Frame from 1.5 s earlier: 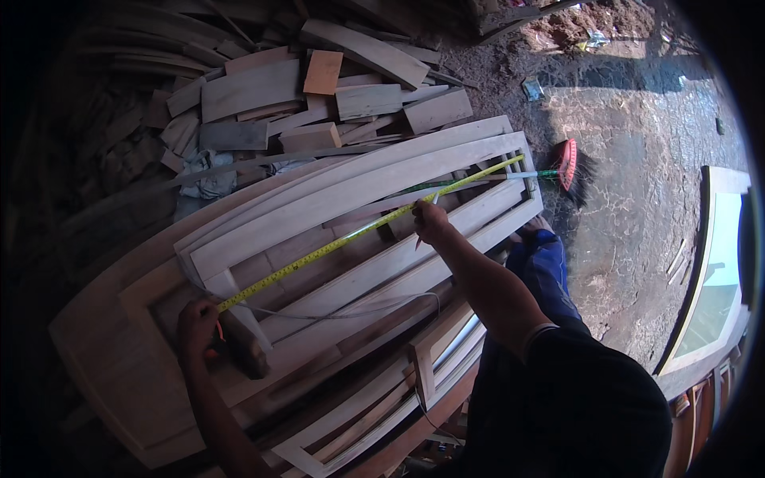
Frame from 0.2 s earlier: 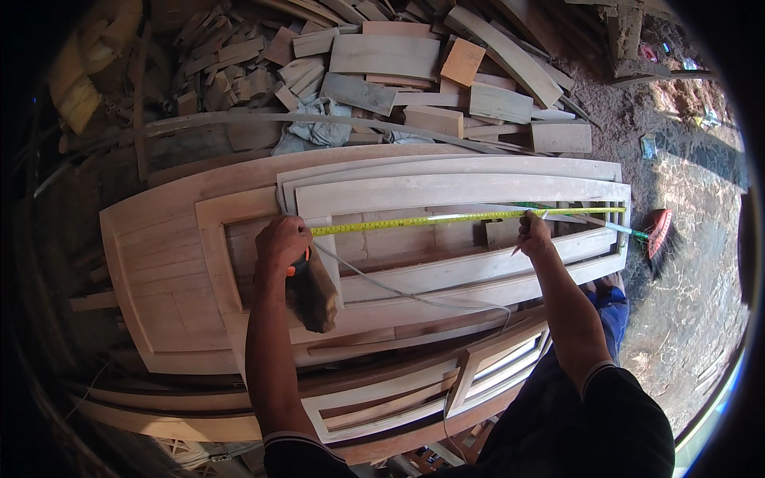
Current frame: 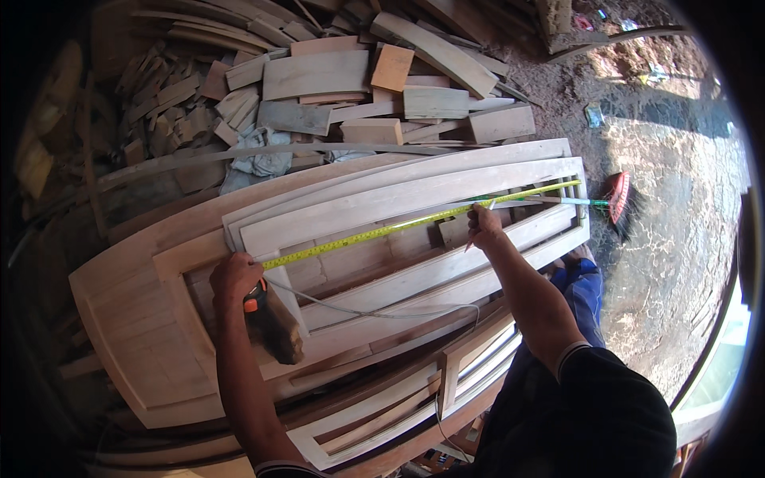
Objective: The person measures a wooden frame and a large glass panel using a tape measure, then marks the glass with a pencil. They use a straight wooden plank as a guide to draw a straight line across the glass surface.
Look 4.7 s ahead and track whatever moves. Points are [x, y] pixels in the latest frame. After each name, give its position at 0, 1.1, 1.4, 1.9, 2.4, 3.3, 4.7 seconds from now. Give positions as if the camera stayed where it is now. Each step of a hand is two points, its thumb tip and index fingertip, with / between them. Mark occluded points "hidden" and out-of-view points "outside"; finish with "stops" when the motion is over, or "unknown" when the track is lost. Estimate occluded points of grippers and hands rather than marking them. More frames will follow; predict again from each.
right hand: [475, 202]/[472, 208] [460, 208]/[458, 215] [461, 208]/[458, 215] [472, 206]/[469, 212] stops

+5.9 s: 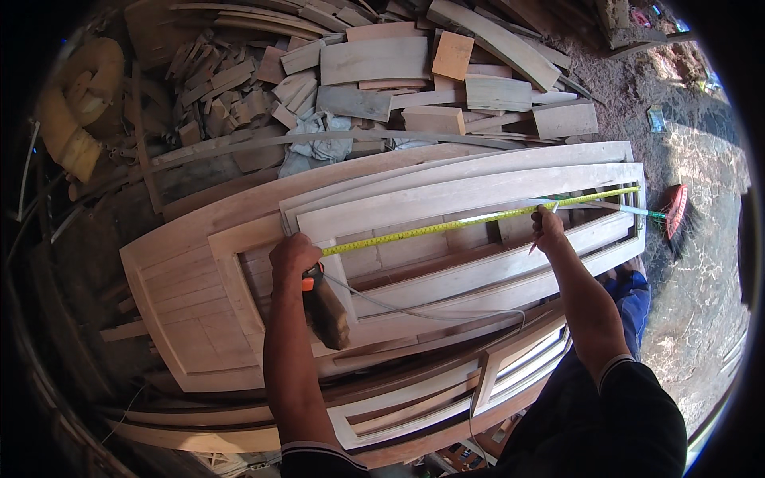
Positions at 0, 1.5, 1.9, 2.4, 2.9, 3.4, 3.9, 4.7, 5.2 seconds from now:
orange and black tape measure with yellow blade: [311, 276] [550, 388] [570, 405] [445, 407] [280, 342] [294, 289] [288, 272] [295, 273] [297, 270]
pink and white marker pen: [543, 229] [691, 372] [692, 378] [681, 339] [555, 251] [538, 230] [537, 224] stops
left hand: [313, 253]/[307, 251] [590, 378]/[574, 381] [610, 402]/[593, 397] [485, 378]/[470, 368] [280, 307]/[275, 304] [299, 262]/[293, 262] [291, 245]/[284, 243] [301, 250]/[295, 253] [302, 251]/[299, 256]
right hand: [540, 204]/[536, 212] [721, 351]/[717, 353] [718, 362]/[714, 364] [700, 317]/[694, 322] [551, 228]/[548, 236] [533, 210]/[530, 217] [535, 204]/[534, 208] stops

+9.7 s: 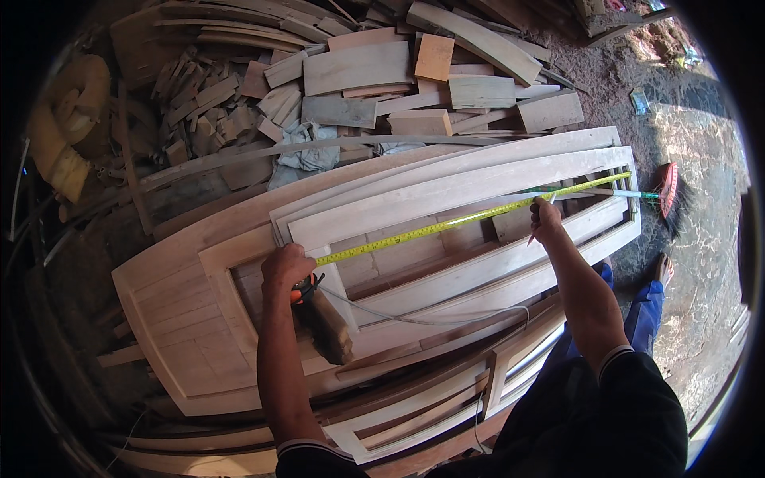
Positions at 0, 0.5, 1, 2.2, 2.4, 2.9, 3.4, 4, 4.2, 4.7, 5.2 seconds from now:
orange and black tape measure with yellow blade: [302, 288] [322, 251] [613, 337] hidden hidden hidden hidden hidden hidden hidden hidden
pink and white marker pen: [541, 220] [572, 214] hidden hidden hidden hidden hidden hidden hidden hidden hidden
left hand: [309, 265]/[302, 264] [321, 237]/[314, 249] [611, 330]/[602, 333] unknown
right hand: [535, 196]/[535, 204] [572, 190]/[569, 199] unknown

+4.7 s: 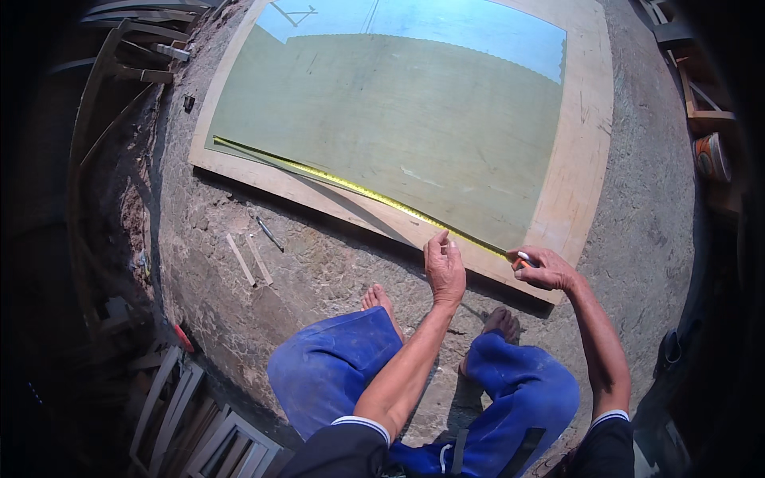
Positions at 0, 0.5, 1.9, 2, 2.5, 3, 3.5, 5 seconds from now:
orange and black tape measure with yellow blade: [521, 262] [494, 236] [571, 254] [573, 255] [576, 257] [567, 250] [578, 258] hidden
pink and white marker pen: [524, 256] [490, 225] [572, 245] [573, 245] [606, 229] [586, 245] [533, 229] [497, 236]
left hand: [449, 245]/[446, 234] [424, 213]/[423, 211] [546, 269]/[554, 242] stops
right hand: [518, 275]/[512, 255] [489, 244]/[482, 226] [563, 266]/[570, 243] [564, 265]/[572, 242] [599, 233]/[600, 223] [603, 234]/[590, 221] [534, 223]/[527, 226] [484, 228]/[486, 225]

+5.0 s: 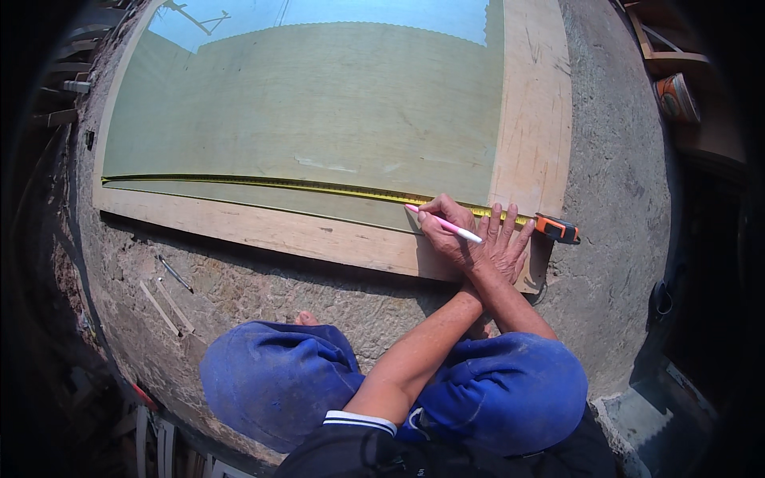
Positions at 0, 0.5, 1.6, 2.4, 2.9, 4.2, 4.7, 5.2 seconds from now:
orange and black tape measure with yellow blade: hidden [557, 230] [544, 256] hidden hidden [547, 254] [577, 185] [597, 115]
pink and white marker pen: [445, 223] [447, 224] [443, 233] [443, 233] [444, 234] [558, 257] [596, 195] [614, 122]
right hand: [425, 216]/[426, 211] [426, 215]/[428, 213] [421, 226]/[422, 220] [420, 224]/[424, 220] [420, 224]/[421, 218] [552, 274]/[538, 246] [574, 206]/[570, 177] [591, 123]/[586, 101]

